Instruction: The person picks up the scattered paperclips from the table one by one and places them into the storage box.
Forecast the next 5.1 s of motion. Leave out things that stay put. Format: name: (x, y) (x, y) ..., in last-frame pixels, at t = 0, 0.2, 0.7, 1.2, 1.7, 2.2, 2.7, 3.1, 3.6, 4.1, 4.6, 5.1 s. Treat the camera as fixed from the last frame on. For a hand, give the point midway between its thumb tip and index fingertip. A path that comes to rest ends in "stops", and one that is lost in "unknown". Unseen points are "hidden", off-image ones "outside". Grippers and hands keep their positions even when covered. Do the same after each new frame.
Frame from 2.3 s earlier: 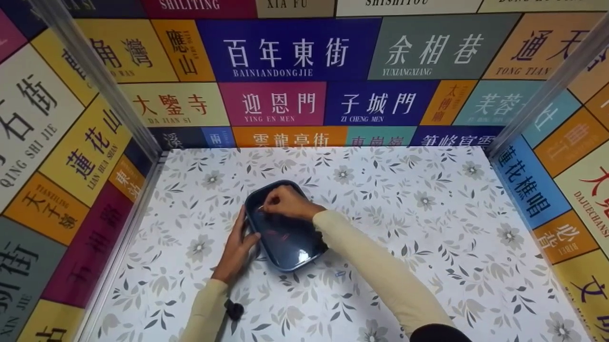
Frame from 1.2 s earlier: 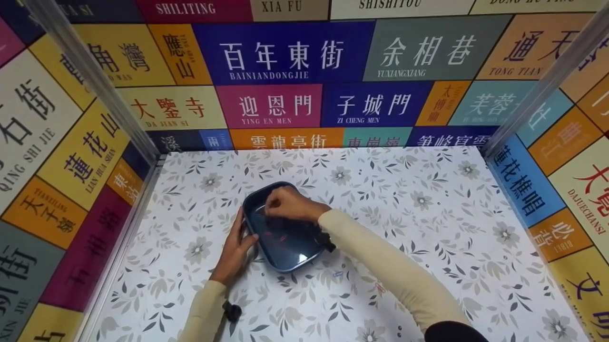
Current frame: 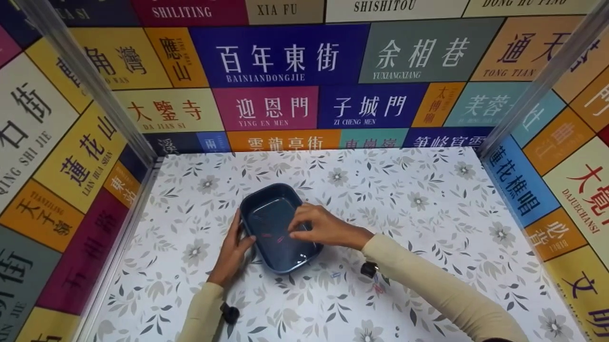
right hand: (296, 230) (301, 234) (316, 247) (334, 258) (344, 261) (347, 262) (347, 266) (345, 270) stops

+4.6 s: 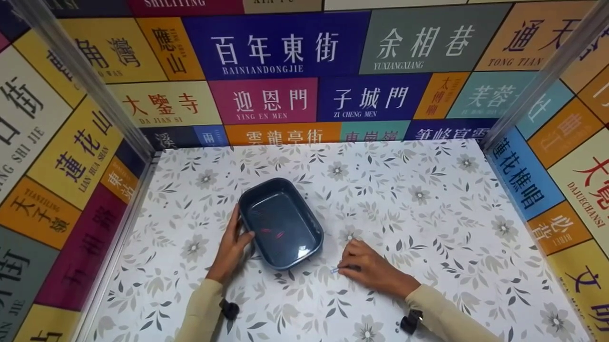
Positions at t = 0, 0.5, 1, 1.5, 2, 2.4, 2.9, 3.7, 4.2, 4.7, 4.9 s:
blue paperclip: (335, 270) (335, 270) (336, 271) (339, 273) (341, 269) (340, 264) (338, 255) (330, 244) (324, 241) (318, 238) (314, 236)
right hand: (344, 265) (344, 266) (346, 265) (347, 265) (348, 258) (348, 254) (344, 245) (337, 235) (331, 235) (326, 231) (323, 229)

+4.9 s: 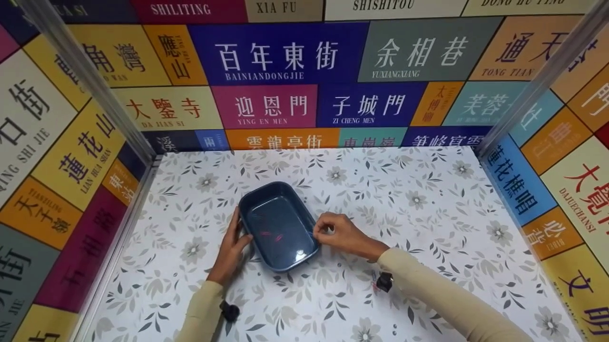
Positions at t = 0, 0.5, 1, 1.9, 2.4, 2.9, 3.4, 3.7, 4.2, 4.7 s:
blue paperclip: (313, 238) (305, 233) (299, 230) (285, 227) (278, 226) (271, 225) (266, 225) (265, 222) stops
right hand: (322, 232) (314, 227) (308, 224) (297, 223) (291, 221) (284, 221) (279, 219) (278, 216) stops

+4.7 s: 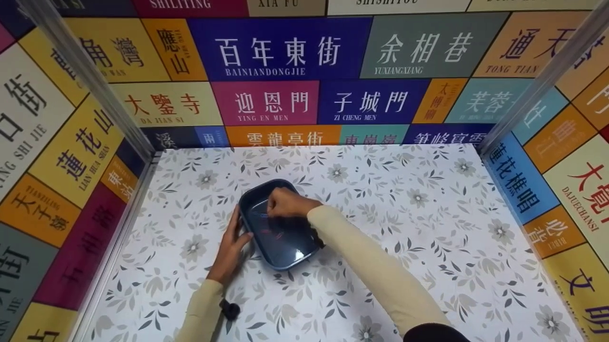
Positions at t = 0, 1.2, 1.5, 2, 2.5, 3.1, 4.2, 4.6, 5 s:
right hand: (277, 210) (279, 209) (284, 210) (305, 217) (326, 224) (341, 234) (364, 247) (372, 252) (375, 260)

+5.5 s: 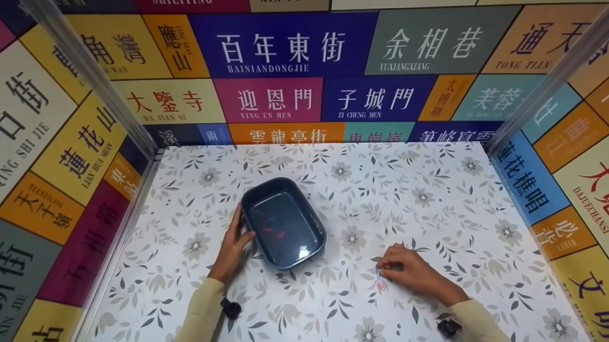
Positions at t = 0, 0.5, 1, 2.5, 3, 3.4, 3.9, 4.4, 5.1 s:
light blue paperclip: (379, 274) (379, 274) (378, 273) (372, 264) (368, 261) (362, 258) (353, 255) (342, 252) (330, 246)
right hand: (383, 266) (383, 267) (384, 268) (380, 259) (375, 257) (371, 253) (361, 251) (350, 248) (337, 239)

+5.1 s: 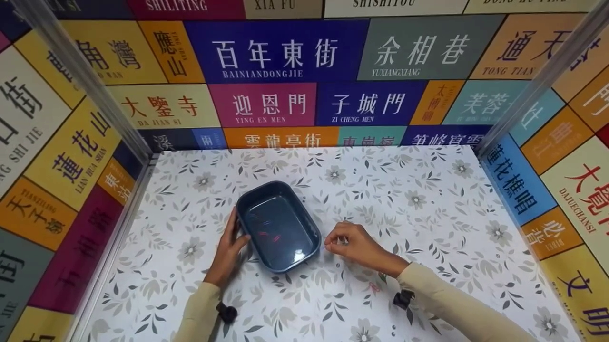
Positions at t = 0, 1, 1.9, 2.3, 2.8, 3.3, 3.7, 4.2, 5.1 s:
light blue paperclip: (324, 249) (309, 242) (293, 237) (286, 237) (278, 237) (273, 236) (270, 235) (266, 232) (263, 229)
right hand: (332, 242) (317, 237) (304, 232) (297, 231) (289, 230) (284, 229) (282, 226) (276, 224) (273, 220)

